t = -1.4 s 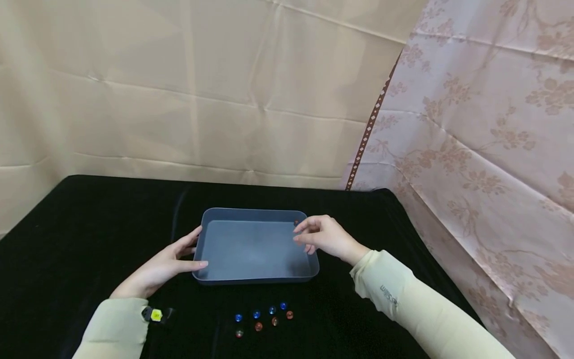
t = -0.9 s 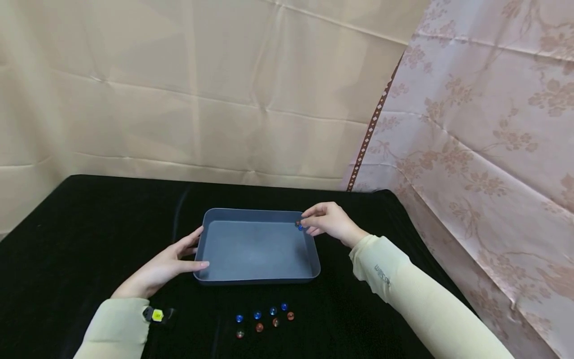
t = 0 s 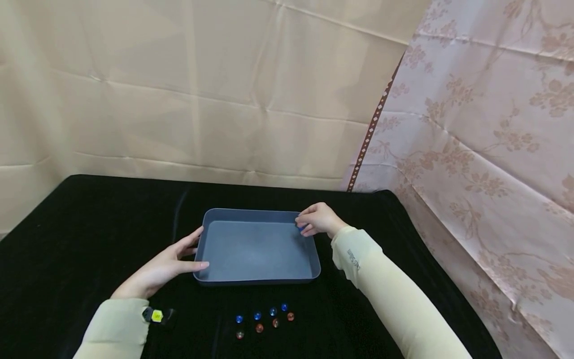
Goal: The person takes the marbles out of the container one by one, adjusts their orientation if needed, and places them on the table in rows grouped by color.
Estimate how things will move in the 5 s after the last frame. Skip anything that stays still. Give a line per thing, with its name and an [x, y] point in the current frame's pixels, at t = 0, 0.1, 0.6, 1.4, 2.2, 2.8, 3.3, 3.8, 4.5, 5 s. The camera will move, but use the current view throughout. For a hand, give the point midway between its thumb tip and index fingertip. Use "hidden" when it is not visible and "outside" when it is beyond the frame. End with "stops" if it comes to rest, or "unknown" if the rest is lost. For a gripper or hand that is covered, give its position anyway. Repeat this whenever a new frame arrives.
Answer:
amber glass marble: [298, 223] [298, 223] hidden hidden hidden hidden hidden [291, 225] [295, 233] [296, 243]
right hand: [298, 219] [298, 219] [296, 221] [298, 228] [298, 232] [291, 229] [290, 225] [290, 226] [295, 234] [297, 244]

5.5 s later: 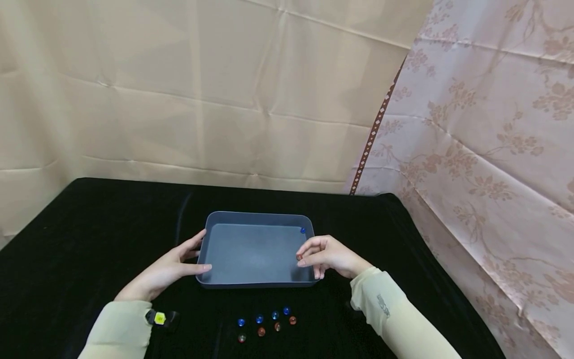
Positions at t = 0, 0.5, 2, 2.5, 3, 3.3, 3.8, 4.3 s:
amber glass marble: [299, 257] [302, 270] [307, 308] [305, 314] stops
right hand: [300, 258] [302, 272] [308, 309] [306, 314] [305, 315] [305, 317] [305, 314] [311, 290]

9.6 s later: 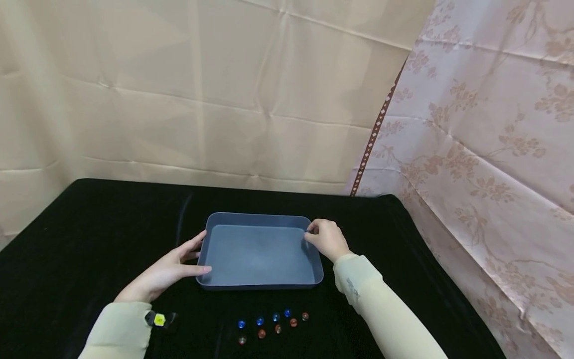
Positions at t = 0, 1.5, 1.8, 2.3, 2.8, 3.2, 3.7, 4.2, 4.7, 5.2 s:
blue glass marble: [308, 231] [321, 243] [325, 245] [326, 256] [327, 268] [319, 275] [316, 284] [311, 295] [304, 298] hidden
right hand: [306, 234] [321, 245] [324, 247] [326, 257] [326, 268] [321, 276] [317, 285] [311, 296] [303, 301] unknown

